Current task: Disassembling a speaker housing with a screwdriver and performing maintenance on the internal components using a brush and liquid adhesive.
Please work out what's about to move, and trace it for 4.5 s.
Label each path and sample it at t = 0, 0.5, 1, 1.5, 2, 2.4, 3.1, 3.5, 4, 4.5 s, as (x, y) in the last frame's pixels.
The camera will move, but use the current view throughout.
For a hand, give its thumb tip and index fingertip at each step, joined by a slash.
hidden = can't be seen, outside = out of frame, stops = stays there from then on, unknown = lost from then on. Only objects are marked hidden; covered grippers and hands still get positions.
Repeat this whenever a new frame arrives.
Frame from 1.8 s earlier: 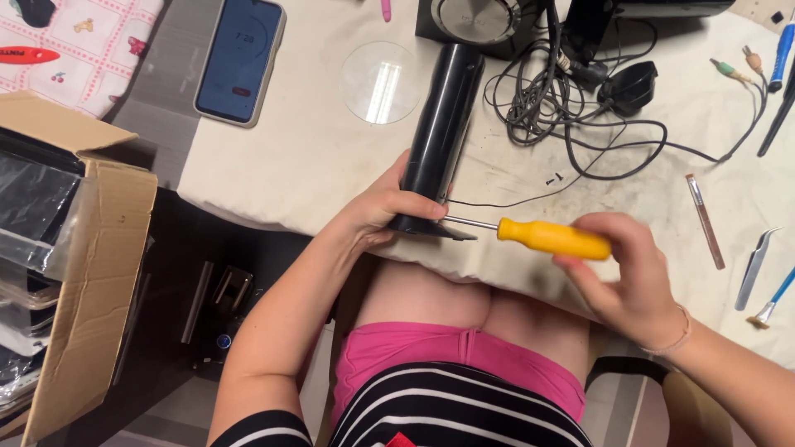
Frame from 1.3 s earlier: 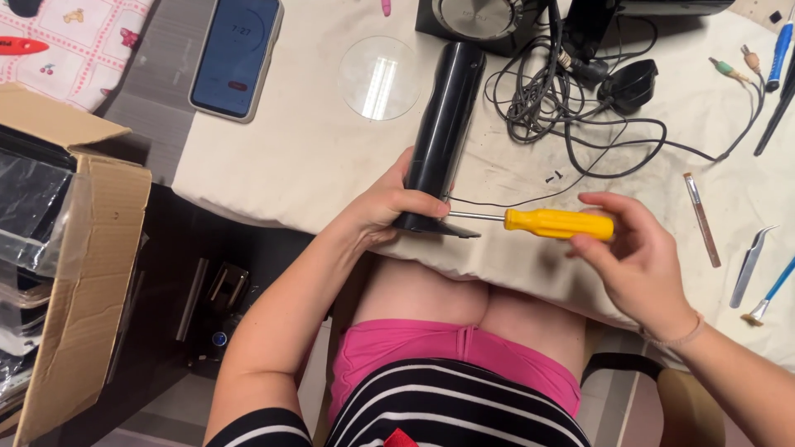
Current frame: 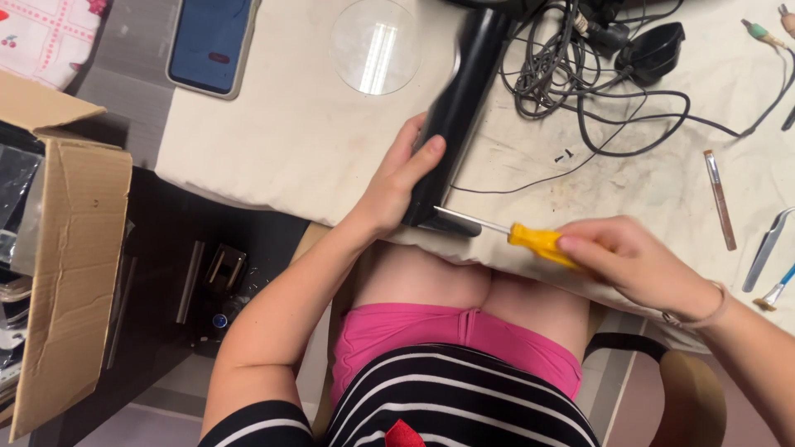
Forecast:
yellow-handled screwdriver: (522, 236) (519, 215) (534, 206) (556, 216) (611, 220) (608, 211) (593, 206) (592, 210) (597, 211) (603, 204)
black speaker front panel with driver: (443, 99) (437, 100) (423, 97) (409, 98) (402, 100) (396, 100) (377, 119) (383, 129) (375, 138) (375, 138)
left hand: (437, 141)/(445, 113) (434, 130)/(448, 127) (438, 146)/(438, 119) (415, 156)/(414, 136) (415, 158)/(416, 124) (411, 143)/(409, 126) (371, 150)/(369, 159) (421, 142)/(388, 91) (574, 155)/(577, 135) (541, 146)/(552, 156)
right hand: (560, 240)/(544, 264) (537, 233)/(544, 206) (550, 223)/(563, 196) (566, 237)/(582, 213) (615, 240)/(630, 231) (614, 233)/(627, 212) (601, 226)/(608, 201) (613, 228)/(605, 208) (617, 229)/(604, 211) (626, 225)/(611, 208)

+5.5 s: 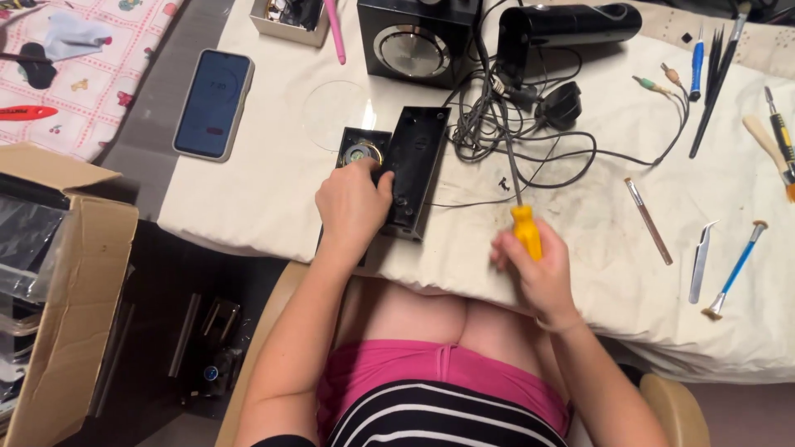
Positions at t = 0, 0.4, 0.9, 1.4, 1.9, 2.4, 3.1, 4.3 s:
yellow-handled screwdriver: (520, 209) (514, 135) (445, 124) (430, 124) (591, 154) (623, 183) (637, 188) (573, 192)
black speaker front panel with driver: (358, 164) (357, 167) (355, 177) (357, 192) stops
left hand: (388, 178)/(376, 173) (373, 185)/(370, 183) (363, 162)/(357, 183) (326, 143)/(326, 161) (444, 202)/(443, 217) (508, 190)/(505, 194) (466, 165)/(496, 156) (342, 112)/(339, 93)
right hand: (503, 235)/(508, 236) (505, 153)/(490, 159) (458, 144)/(450, 123) (458, 141)/(441, 127) (561, 141)/(569, 138) (591, 160)/(603, 182) (597, 166)/(615, 183) (530, 180)/(552, 191)

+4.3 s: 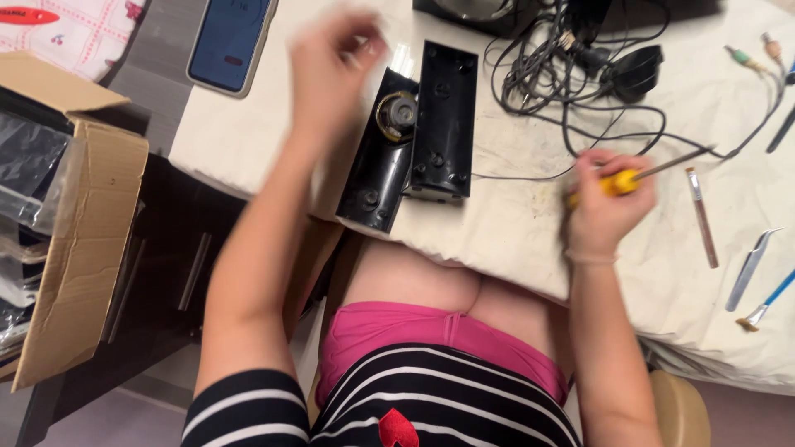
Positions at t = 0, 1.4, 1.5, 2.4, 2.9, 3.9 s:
yellow-handled screwdriver: (635, 176) (507, 183) (521, 185) (612, 193) (630, 199) (762, 175)
black speaker front panel with driver: (384, 151) (384, 151) (384, 151) (384, 151) (384, 151) (413, 109)
left hand: (381, 48)/(381, 24) (424, 171)/(426, 161) (430, 175)/(430, 167) (578, 205)/(592, 192) (366, 56)/(366, 48) (438, 117)/(421, 103)
right hand: (584, 156)/(608, 172) (508, 193)/(511, 187) (516, 187)/(522, 185) (579, 202)/(579, 202) (593, 202)/(600, 205) (695, 219)/(713, 217)

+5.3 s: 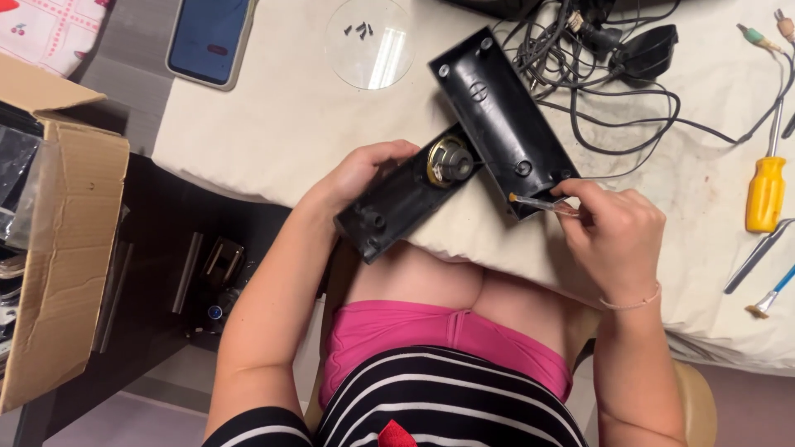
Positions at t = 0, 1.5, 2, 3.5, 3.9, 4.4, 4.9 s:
black speaker front panel with driver: (410, 192) (425, 173) (439, 149) (436, 173) (403, 147) (402, 140) (430, 125)
black speaker rear shell: (502, 122) (502, 144) (526, 174) (513, 149) stops
copper-handled brush: (553, 207) (538, 244) (532, 280) (489, 255) (474, 255) (587, 194) (622, 192)
left hand: (412, 150)/(425, 159) (439, 216)/(437, 118) (439, 213)/(421, 188) (415, 166)/(419, 132) (356, 121)/(448, 113) (368, 98)/(446, 116) (370, 89)/(451, 104)
right hand: (567, 203)/(561, 193) (539, 236)/(537, 226) (536, 264)/(543, 259) (455, 276)/(490, 228) (464, 268)/(497, 222) (592, 219)/(596, 202) (656, 216)/(696, 197)

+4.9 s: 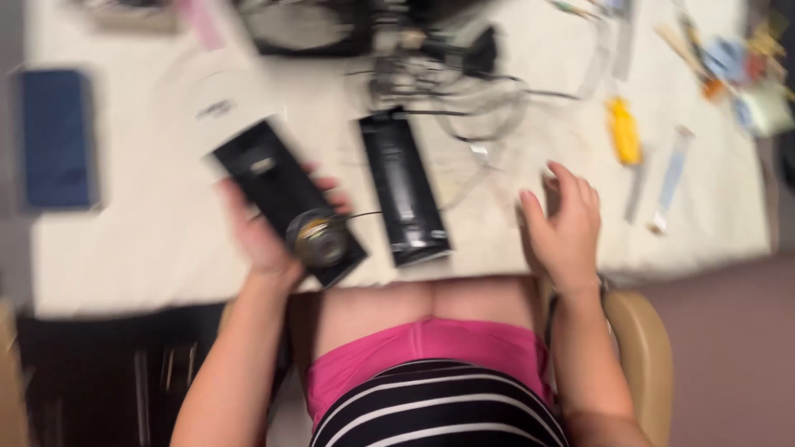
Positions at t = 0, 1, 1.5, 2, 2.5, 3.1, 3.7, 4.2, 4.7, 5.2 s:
black speaker front panel with driver: (288, 201) (271, 209) (276, 209) (284, 211) (289, 208) (290, 206) (281, 229) (294, 237) stops
copper-handled brush: (494, 184) (412, 196) (311, 238) (329, 244) (333, 237) (298, 216) (522, 166) (538, 163) stops
blue double-ended brush: (671, 180) (671, 180) (671, 180) (671, 180) (671, 180) (671, 180) (671, 180) (659, 177) (653, 132) (57, 178)
left hand: (223, 185)/(308, 169) (199, 208)/(289, 167) (204, 218)/(299, 178) (214, 224)/(307, 182) (223, 216)/(312, 181) (231, 205)/(288, 175) (221, 183)/(210, 176) (251, 186)/(178, 154) (227, 172)/(188, 132) outside
right hand: (527, 195)/(550, 167) (451, 213)/(455, 197) (309, 236)/(290, 230) (322, 240)/(309, 243) (337, 233)/(321, 231) (316, 221)/(297, 208) (496, 192)/(519, 161) (670, 209)/(681, 201) (632, 178)/(635, 172) outside

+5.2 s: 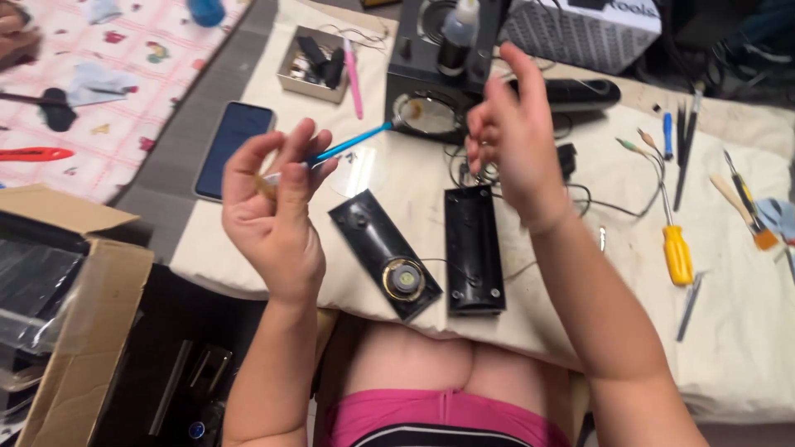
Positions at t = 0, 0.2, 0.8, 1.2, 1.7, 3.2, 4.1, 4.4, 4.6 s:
blue double-ended brush: (333, 151) (273, 156) (257, 210) (271, 233) (207, 253) (262, 241) (298, 201) (291, 192) (278, 197)
needle-tip bottle with black wrap: (457, 37) (457, 37) (435, 39) (527, 74) (501, 84) (503, 107) (517, 40) (473, 42) (450, 43)
left hand: (293, 163)/(278, 142) (285, 169)/(296, 146) (354, 198)/(366, 188) (401, 211)/(411, 201) (400, 217)/(406, 208) (410, 226)/(416, 219) (361, 205)/(367, 192) (360, 203)/(366, 189) (352, 187)/(360, 178)
right hand: (492, 79)/(499, 49) (501, 1)/(489, 20) (438, 56)/outside (485, 94)/(557, 0) (482, 102)/(513, 40) (486, 119)/(489, 97) (535, 9)/(500, 10) (498, 13)/(489, 19) (434, 47)/(447, 35)

